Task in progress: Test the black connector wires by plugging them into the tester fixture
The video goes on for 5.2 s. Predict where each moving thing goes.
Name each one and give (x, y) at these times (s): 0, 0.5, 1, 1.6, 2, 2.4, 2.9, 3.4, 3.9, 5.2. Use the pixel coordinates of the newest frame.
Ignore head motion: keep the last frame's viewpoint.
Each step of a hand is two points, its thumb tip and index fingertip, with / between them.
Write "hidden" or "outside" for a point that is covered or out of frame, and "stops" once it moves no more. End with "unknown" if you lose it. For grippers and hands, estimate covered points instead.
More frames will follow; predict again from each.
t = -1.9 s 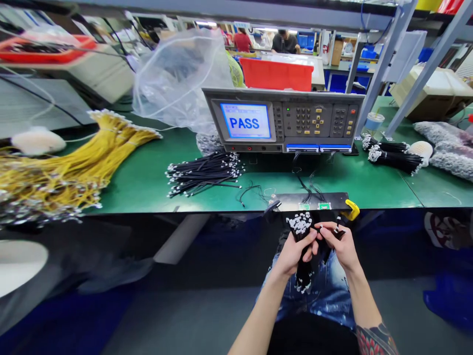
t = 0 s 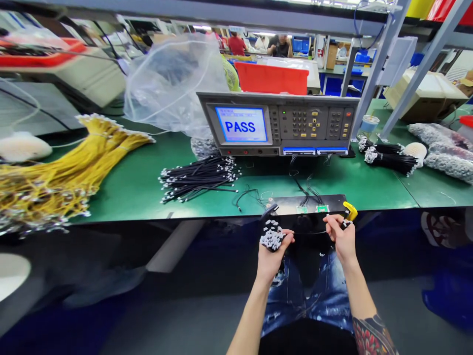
large bundle of black wires with white connectors: (273, 247) (282, 244) (286, 241) (289, 228) (288, 227) (288, 224) (286, 228) (293, 246) (301, 251) (283, 242)
small bundle of black wires with white connectors: (342, 229) (338, 226) (337, 225) (342, 228) (345, 231) (345, 230) (333, 225) (354, 238) (336, 240) (339, 226)
left hand: (295, 235)/(292, 234) (297, 229)/(300, 232) (305, 225)/(306, 231) (306, 215)/(308, 223) (305, 216)/(307, 223) (304, 215)/(307, 221) (308, 220)/(305, 228) (314, 236)/(316, 240) (324, 246)/(320, 255) (302, 234)/(302, 236)
right hand: (328, 215)/(325, 221) (322, 213)/(320, 219) (322, 211)/(320, 219) (329, 213)/(325, 219) (331, 218)/(328, 221) (332, 219)/(328, 222) (321, 217)/(316, 221) (351, 222)/(349, 232) (317, 233)/(312, 231) (323, 213)/(321, 220)

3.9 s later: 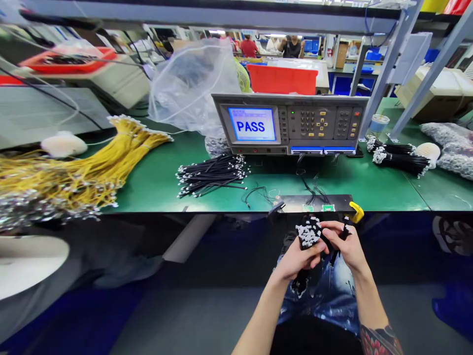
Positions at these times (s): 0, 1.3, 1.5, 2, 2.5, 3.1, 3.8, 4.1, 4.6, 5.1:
large bundle of black wires with white connectors: (306, 247) (289, 237) (294, 237) (295, 232) (294, 223) (294, 223) (293, 232) (294, 241) (306, 248) (304, 245)
small bundle of black wires with white connectors: (341, 238) (344, 224) (343, 224) (344, 222) (347, 225) (353, 229) (341, 225) (353, 233) (343, 238) (348, 235)
left hand: (329, 242)/(325, 252) (307, 230)/(308, 232) (310, 224)/(316, 231) (315, 220)/(317, 226) (313, 210)/(313, 216) (313, 208)/(313, 215) (312, 223)/(311, 229) (317, 234)/(318, 236) (328, 244)/(328, 249) (326, 236)/(325, 243)
right hand: (323, 230)/(318, 228) (329, 210)/(327, 217) (327, 209)/(325, 217) (328, 208)/(325, 216) (332, 209)/(326, 216) (338, 215)/(332, 219) (332, 215)/(332, 229) (354, 215)/(349, 228) (321, 230)/(320, 229) (332, 223)/(325, 224)

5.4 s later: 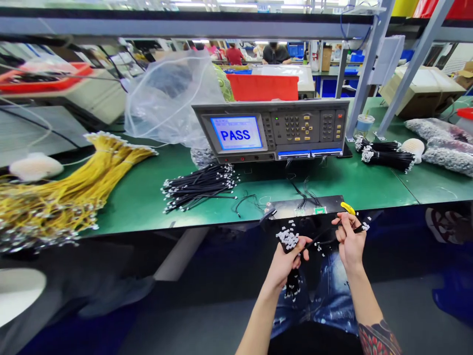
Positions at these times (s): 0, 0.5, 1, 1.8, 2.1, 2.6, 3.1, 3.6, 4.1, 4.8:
large bundle of black wires with white connectors: (290, 252) (274, 248) (278, 247) (287, 229) (286, 229) (285, 227) (288, 225) (283, 247) (296, 254) (289, 250)
small bundle of black wires with white connectors: (354, 231) (335, 223) (335, 223) (348, 227) (346, 227) (339, 223) (338, 223) (348, 237) (337, 237) (348, 232)
left hand: (309, 237)/(310, 241) (288, 239)/(293, 230) (292, 229)/(298, 233) (306, 214)/(307, 219) (305, 214)/(308, 221) (304, 213)/(306, 220) (303, 211)/(307, 219) (303, 232)/(307, 236) (319, 248)/(323, 256) (308, 236)/(312, 239)
right hand: (343, 213)/(338, 215) (319, 212)/(317, 221) (318, 212)/(317, 222) (333, 214)/(328, 217) (329, 216)/(325, 219) (322, 214)/(320, 219) (321, 213)/(319, 218) (345, 219)/(345, 230) (317, 229)/(315, 227) (346, 212)/(345, 216)

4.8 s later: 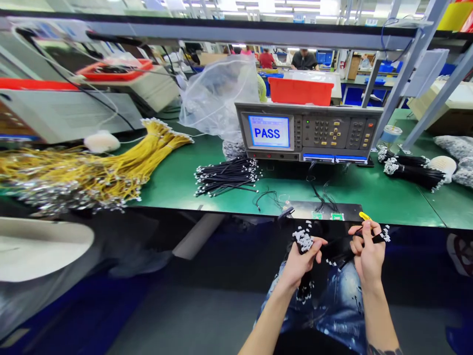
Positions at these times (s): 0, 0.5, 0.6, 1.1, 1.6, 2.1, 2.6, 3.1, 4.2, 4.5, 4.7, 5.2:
large bundle of black wires with white connectors: (304, 251) (298, 250) (301, 250) (302, 240) (303, 234) (301, 232) (303, 231) (300, 233) (315, 256) (311, 250) (306, 248) (307, 253)
small bundle of black wires with white connectors: (366, 245) (355, 238) (354, 237) (352, 231) (354, 233) (358, 237) (360, 241) (355, 235) (351, 244) (360, 239) (366, 236) (371, 237)
left hand: (324, 241)/(326, 245) (313, 238)/(316, 242) (317, 237)/(320, 243) (322, 232)/(323, 238) (322, 223)/(321, 229) (321, 218)/(321, 226) (320, 218)/(321, 227) (320, 218)/(320, 227) (341, 254)/(338, 259) (331, 239)/(334, 243) (326, 236)/(327, 240) (329, 250)/(321, 250)
right hand: (366, 223)/(363, 227) (339, 224)/(334, 228) (337, 221)/(332, 227) (335, 218)/(334, 227) (335, 218)/(333, 225) (343, 222)/(336, 228) (346, 225)/(339, 230) (341, 222)/(336, 227) (331, 234)/(327, 230) unknown

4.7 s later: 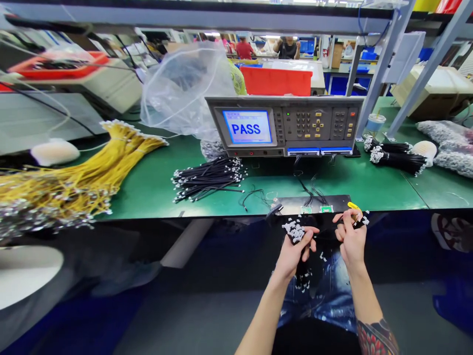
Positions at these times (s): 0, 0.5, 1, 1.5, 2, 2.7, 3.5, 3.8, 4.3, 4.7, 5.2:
large bundle of black wires with white connectors: (296, 244) (298, 249) (280, 240) (291, 237) (291, 229) (290, 230) (307, 245) (305, 244) (280, 240) (285, 239) (291, 238)
small bundle of black wires with white connectors: (355, 226) (360, 226) (344, 228) (341, 222) (343, 223) (338, 225) (342, 233) (341, 230) (342, 225) stops
left hand: (316, 230)/(318, 233) (319, 244)/(312, 244) (299, 223)/(299, 223) (309, 223)/(313, 230) (310, 213)/(310, 220) (311, 217)/(310, 225) (329, 239)/(325, 249) (325, 234)/(322, 245) (296, 227)/(300, 228) (304, 226)/(306, 228) (311, 223)/(312, 229)
right hand: (347, 211)/(348, 218) (353, 209)/(354, 216) (327, 215)/(324, 220) (325, 210)/(323, 219) (326, 211)/(322, 217) (326, 215)/(324, 226) (320, 225)/(318, 226) (325, 218)/(321, 221) (327, 213)/(324, 221) stops

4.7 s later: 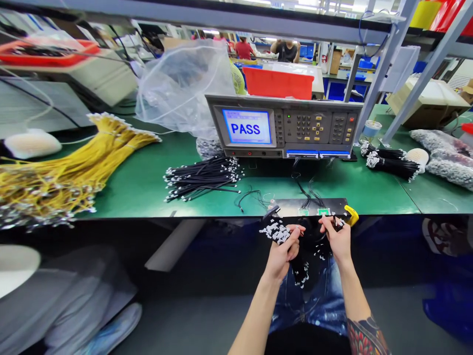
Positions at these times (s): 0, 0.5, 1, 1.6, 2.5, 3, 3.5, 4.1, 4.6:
large bundle of black wires with white connectors: (282, 243) (288, 242) (289, 233) (288, 230) (300, 249) (278, 243) (286, 239) (286, 236) (287, 231)
left hand: (302, 230)/(303, 232) (308, 226)/(309, 233) (309, 218)/(308, 225) (306, 214)/(306, 222) (323, 248)/(326, 248) (299, 229)/(298, 227) (306, 224)/(308, 229) (309, 222)/(309, 228) (309, 218)/(307, 224)
right hand: (322, 217)/(320, 224) (323, 216)/(320, 224) (322, 215)/(319, 221) (325, 215)/(321, 222) (318, 226)/(320, 228) (331, 216)/(329, 221) (323, 217)/(322, 222) stops

